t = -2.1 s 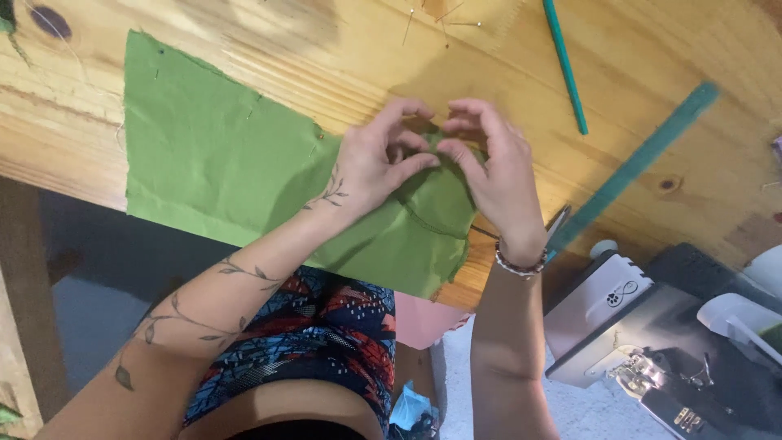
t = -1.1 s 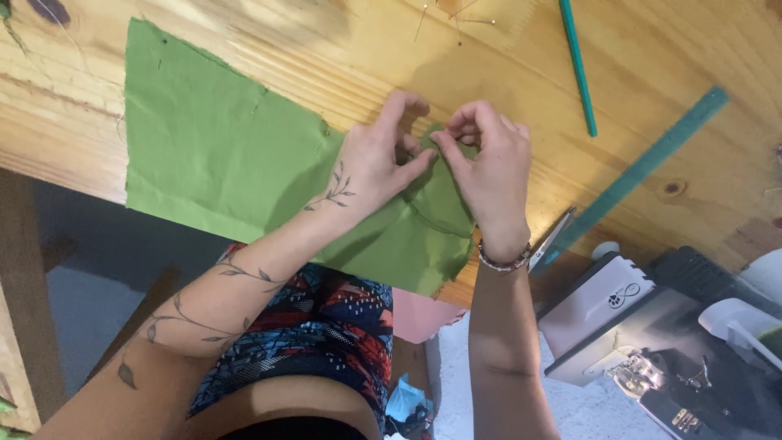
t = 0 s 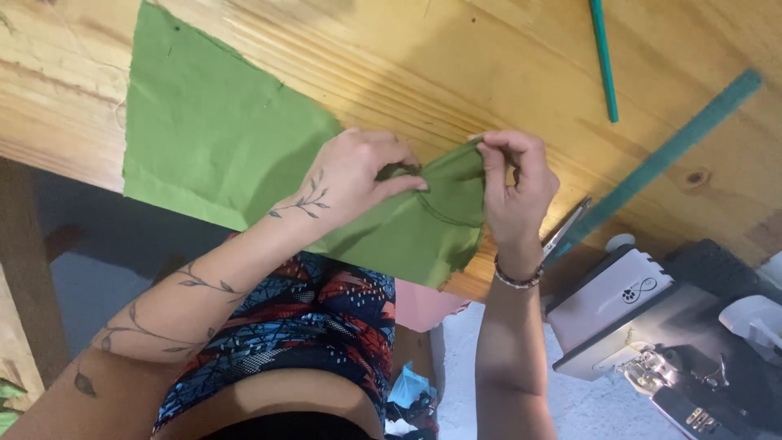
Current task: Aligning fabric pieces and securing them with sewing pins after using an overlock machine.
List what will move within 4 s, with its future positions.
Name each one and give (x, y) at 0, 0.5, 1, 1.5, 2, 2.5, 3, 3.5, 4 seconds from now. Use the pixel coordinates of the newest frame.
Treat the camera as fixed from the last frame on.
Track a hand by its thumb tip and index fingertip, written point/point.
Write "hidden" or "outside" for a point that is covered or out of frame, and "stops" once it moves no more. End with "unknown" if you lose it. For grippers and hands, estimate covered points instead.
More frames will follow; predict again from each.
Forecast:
green fabric piece: (296, 169) (302, 171) (307, 168) stops
white-headed sewing pin: outside outside outside hidden hidden hidden (477, 124) (477, 131) hidden
left hand: (423, 186)/(415, 170) (470, 190)/(459, 140) (478, 134)/(472, 129) (473, 130)/(470, 119) (470, 126)/(473, 115) (475, 131)/(476, 113) (480, 151)/(452, 117) (479, 149)/(454, 119) (448, 166)/(447, 138)
right hand: (487, 142)/(490, 138) (486, 132)/(494, 125) (524, 33)/(527, 25) (544, 68)/(542, 72) (501, 143)/(524, 146) (480, 119)/(491, 109) (473, 119)/(480, 101) (483, 130)/(475, 112) (478, 128)/(486, 130)

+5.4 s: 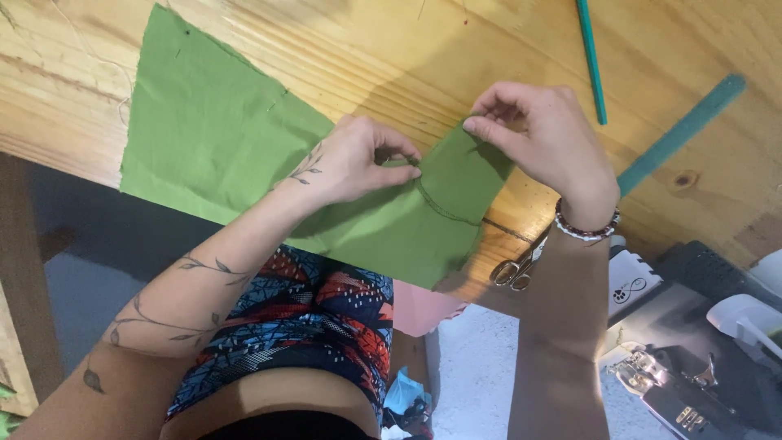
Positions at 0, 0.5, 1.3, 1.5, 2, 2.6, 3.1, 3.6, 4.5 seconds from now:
green fabric piece: (299, 169) (300, 169) (308, 167) (310, 170) (312, 171) (320, 174) stops
left hand: (418, 173)/(423, 163) (416, 166)/(424, 150) (421, 166)/(424, 142) (427, 167)/(432, 141) (428, 153)/(429, 148) (432, 163)/(440, 144) (436, 161)/(427, 146) (431, 164)/(421, 137) (419, 170)/(426, 147)
right hand: (467, 123)/(475, 127) (459, 24)/(476, 30) (460, 114)/(456, 117) (491, 114)/(480, 118) (488, 116)/(479, 119) (456, 143)/(452, 143) (451, 147)/(454, 148) (441, 147)/(449, 150) (436, 152)/(441, 156)

